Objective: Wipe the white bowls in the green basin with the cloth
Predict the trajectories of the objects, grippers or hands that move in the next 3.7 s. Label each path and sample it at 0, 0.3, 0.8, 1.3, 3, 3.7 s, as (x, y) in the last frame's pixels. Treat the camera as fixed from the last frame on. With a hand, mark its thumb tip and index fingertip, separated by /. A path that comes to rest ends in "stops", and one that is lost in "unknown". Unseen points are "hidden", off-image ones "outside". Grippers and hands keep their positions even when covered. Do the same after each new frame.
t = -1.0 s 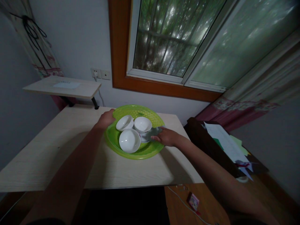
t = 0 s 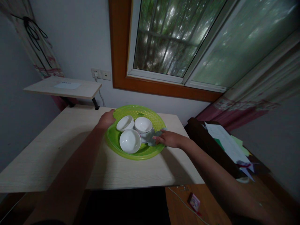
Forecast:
grey cloth: (156, 120) (156, 121) (157, 124) (157, 124) (161, 136) (160, 136)

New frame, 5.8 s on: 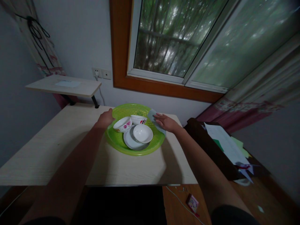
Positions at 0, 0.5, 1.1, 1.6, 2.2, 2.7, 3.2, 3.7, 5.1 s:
grey cloth: (155, 119) (159, 127) (158, 122) (155, 118) (159, 122) (157, 119) (156, 118) (161, 129) (157, 125)
right hand: (156, 121)/(153, 119) (163, 130)/(159, 126) (160, 123)/(157, 122) (158, 121)/(155, 120) (163, 128)/(163, 128) (158, 120)/(157, 119) (156, 117)/(155, 117) (162, 126)/(161, 127) (158, 131)/(158, 131)

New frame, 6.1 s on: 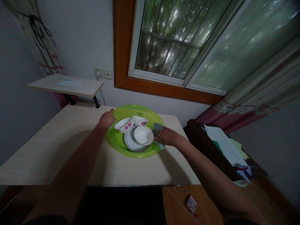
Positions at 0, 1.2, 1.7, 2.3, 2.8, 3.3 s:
grey cloth: hidden (156, 126) (159, 128) (159, 130) (153, 121) (149, 118)
left hand: (115, 119)/(114, 114) (117, 113)/(115, 112) unknown

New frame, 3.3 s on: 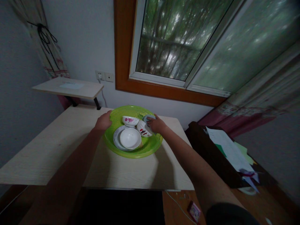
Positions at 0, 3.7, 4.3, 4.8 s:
right hand: (152, 127)/(148, 128) (155, 120)/(154, 121) (155, 125)/(156, 114) (149, 120)/(153, 112)

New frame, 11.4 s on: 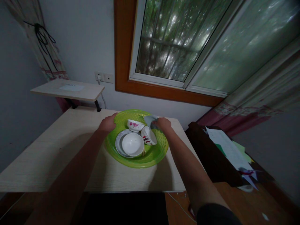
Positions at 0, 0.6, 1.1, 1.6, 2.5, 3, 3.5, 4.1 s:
grey cloth: hidden (160, 131) (160, 135) (150, 122) (151, 123) (154, 126) (154, 126) (150, 121)

